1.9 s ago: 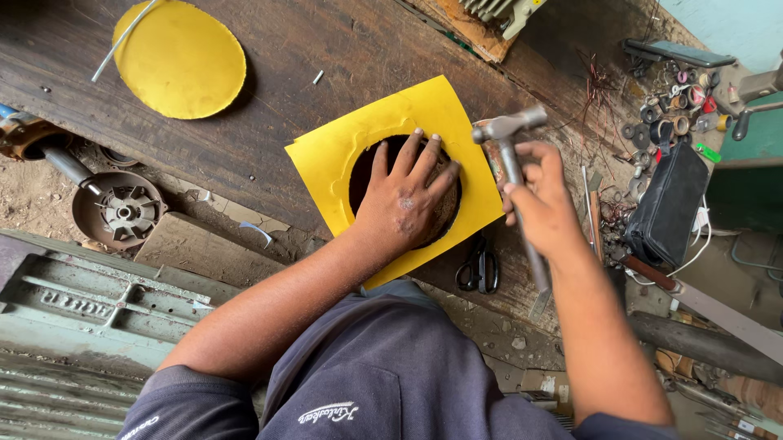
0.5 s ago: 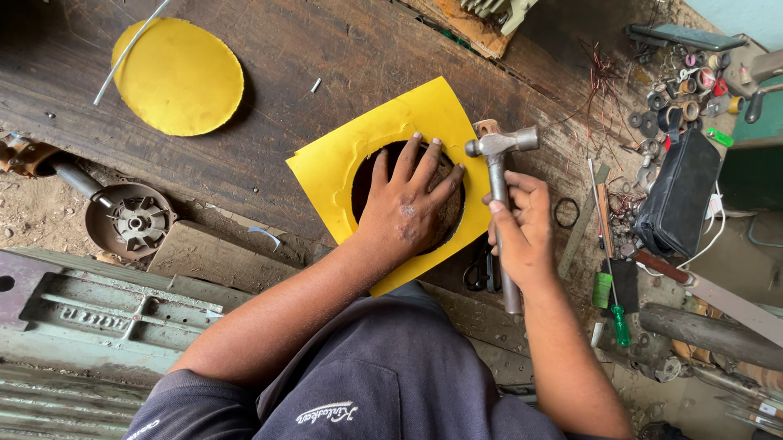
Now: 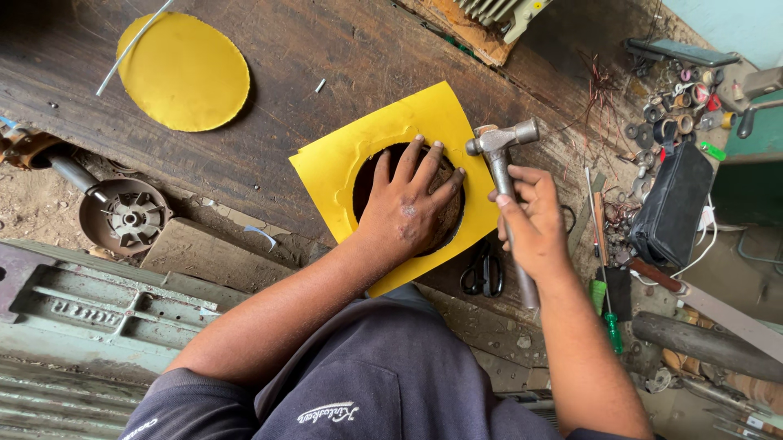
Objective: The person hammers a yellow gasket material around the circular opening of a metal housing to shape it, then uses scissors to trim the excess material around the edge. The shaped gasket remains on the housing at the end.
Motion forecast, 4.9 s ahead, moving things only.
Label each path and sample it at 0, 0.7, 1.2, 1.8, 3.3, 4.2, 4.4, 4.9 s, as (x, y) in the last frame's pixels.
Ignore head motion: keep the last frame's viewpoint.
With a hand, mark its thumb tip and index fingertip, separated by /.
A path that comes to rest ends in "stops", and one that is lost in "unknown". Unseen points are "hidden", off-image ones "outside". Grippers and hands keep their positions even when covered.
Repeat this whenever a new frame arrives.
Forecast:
ball-peen hammer: (502, 177) (503, 158) (509, 172) (487, 191) (500, 195) (509, 185) (507, 185) (504, 181)
left hand: (443, 208)/(461, 170) (438, 205)/(458, 167) (436, 201)/(453, 166) (432, 204)/(448, 170) (429, 200)/(446, 154) (434, 197)/(446, 153) (434, 197)/(444, 157) (433, 195)/(445, 149)
right hand: (502, 200)/(514, 171) (506, 180)/(508, 148) (511, 196)/(520, 163) (481, 211)/(497, 188) (502, 218)/(508, 187) (513, 206)/(518, 175) (511, 207)/(515, 176) (506, 202)/(515, 171)

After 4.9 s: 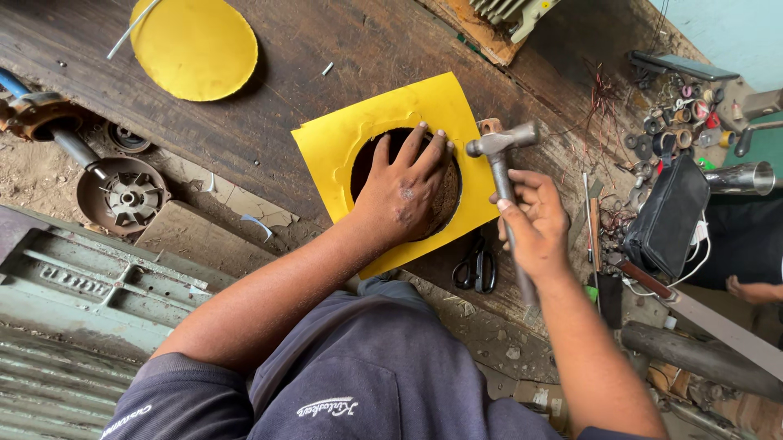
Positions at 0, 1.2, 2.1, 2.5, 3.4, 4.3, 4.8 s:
ball-peen hammer: (503, 183) (486, 184) (499, 187) (504, 184) (503, 180) (509, 177) (507, 187)
left hand: (432, 192)/(447, 146) (427, 191)/(442, 142) (428, 192)/(442, 144) (427, 187)/(445, 142) (426, 188)/(444, 143) (450, 205)/(458, 171) (449, 221)/(454, 173)
right hand: (504, 204)/(515, 174) (482, 204)/(495, 181) (494, 214)/(510, 180) (502, 207)/(510, 170) (505, 205)/(507, 167) (510, 203)/(516, 165) (507, 213)/(515, 178)

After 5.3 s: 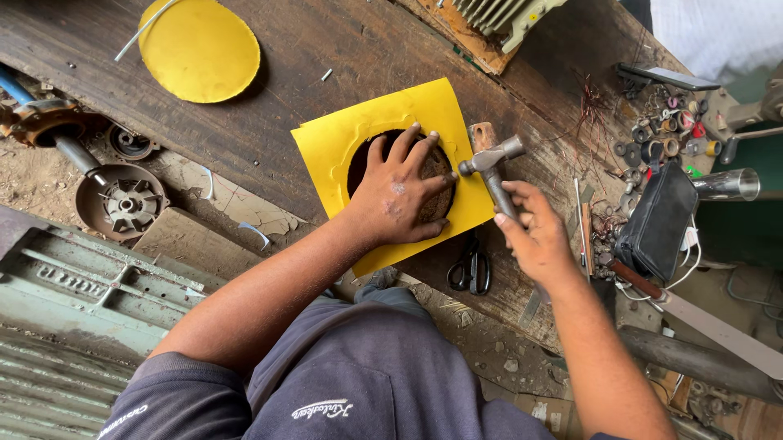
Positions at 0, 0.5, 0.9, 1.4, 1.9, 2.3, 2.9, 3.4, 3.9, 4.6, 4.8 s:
ball-peen hammer: (502, 198) (505, 203) (503, 205) (502, 211) (515, 208) (515, 206) (521, 203) (523, 203) (524, 200) (515, 215) (514, 218)
left hand: (438, 231)/(450, 177) (438, 233)/(452, 180) (438, 232)/(452, 179) (440, 233)/(454, 178) (442, 232)/(454, 178) (442, 233)/(454, 178) (440, 234)/(453, 179) (444, 233)/(456, 177) (442, 234)/(456, 178) (438, 237)/(450, 200) (439, 238)/(451, 203)
right hand: (500, 222)/(505, 186) (502, 226)/(515, 193) (500, 229)/(516, 196) (498, 236)/(511, 202) (514, 233)/(525, 198) (517, 231)/(525, 196) (527, 225)/(528, 193) (532, 228)/(528, 194) (532, 222)/(531, 188) (519, 239)/(521, 205) (521, 242)/(520, 208)

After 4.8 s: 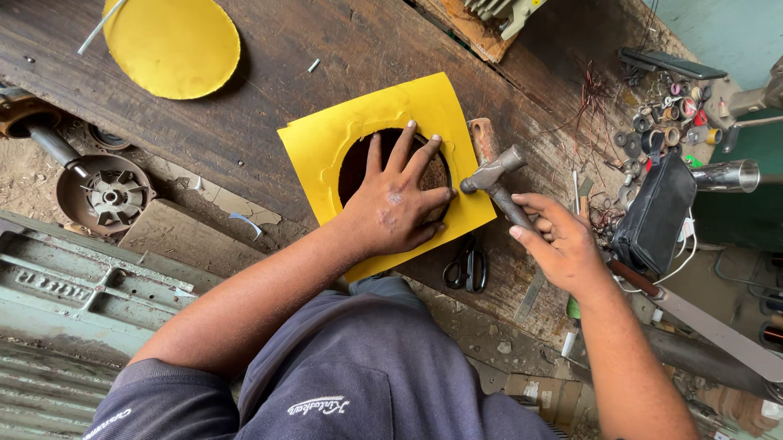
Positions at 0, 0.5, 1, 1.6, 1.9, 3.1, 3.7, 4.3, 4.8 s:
ball-peen hammer: (510, 209) (506, 211) (495, 216) (498, 214) (501, 214) (506, 178) (504, 169) stops
yellow gasket sheet with round hole: (389, 178) (392, 180) (389, 180) (390, 182) (391, 181) (380, 161) (379, 153) stops
left hand: (435, 231)/(447, 196) (441, 234)/(448, 202) (437, 232)/(443, 203) (438, 234)/(444, 203) (437, 234)/(441, 204) (428, 211)/(434, 178) (428, 203)/(434, 171) stops
right hand: (517, 233)/(517, 199) (505, 237)/(521, 207) (489, 242)/(509, 218) (495, 240)/(512, 217) (492, 242)/(507, 217) (510, 203)/(515, 168) (514, 193)/(507, 162) (515, 187)/(507, 154) (513, 186)/(506, 152)

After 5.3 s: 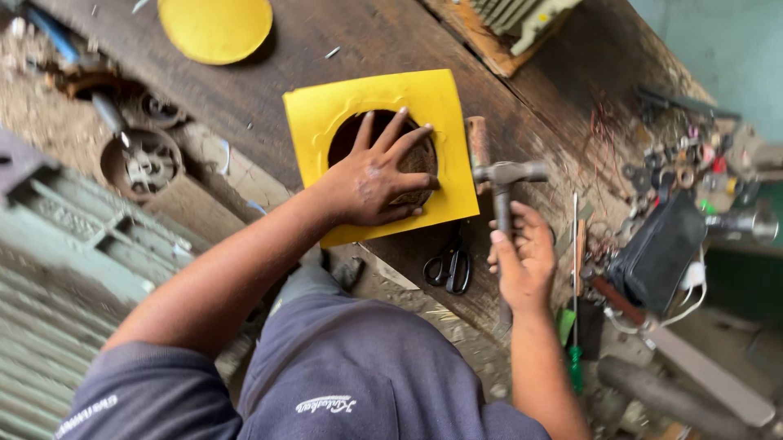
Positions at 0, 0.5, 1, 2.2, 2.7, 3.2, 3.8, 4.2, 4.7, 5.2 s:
ball-peen hammer: (503, 211) (471, 234) (459, 232) (483, 215) (458, 232) (455, 238) (451, 238) (450, 240) (466, 248) (497, 255)
right hand: (497, 237)/(516, 206) (451, 261)/(477, 240) (442, 254)/(466, 234) (473, 244)/(488, 213) (438, 252)/(461, 236) (433, 253)/(459, 242) (429, 250)/(456, 240) (432, 255)/(458, 243) (451, 264)/(483, 248) (489, 265)/(504, 250)

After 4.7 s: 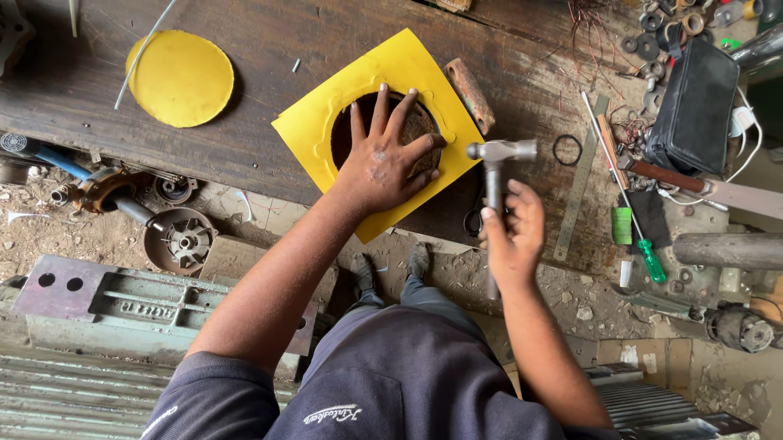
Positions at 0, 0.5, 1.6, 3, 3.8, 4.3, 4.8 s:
ball-peen hammer: (494, 191) (528, 186) (546, 198) stops
yellow gasket sheet with round hole: (383, 138) (384, 137) (382, 136) (352, 142) (330, 153) (317, 153) (327, 155)
rusty metal pump housing: (387, 145) (387, 145) (385, 144) (359, 145) (340, 153) (325, 155) (338, 157)
left hand: (436, 176)/(440, 140) (437, 175)/(442, 139) (333, 123)/(296, 82) (306, 181)/(295, 173) (313, 207)/(254, 219) (311, 208)/(294, 170) (345, 204)/(312, 187)
right hand: (488, 213)/(512, 185) (525, 199)/(534, 179) (443, 129)/(471, 81) (402, 105)/(398, 47) (355, 97)/(323, 41) (334, 101)/(303, 40) (344, 104)/(316, 43)

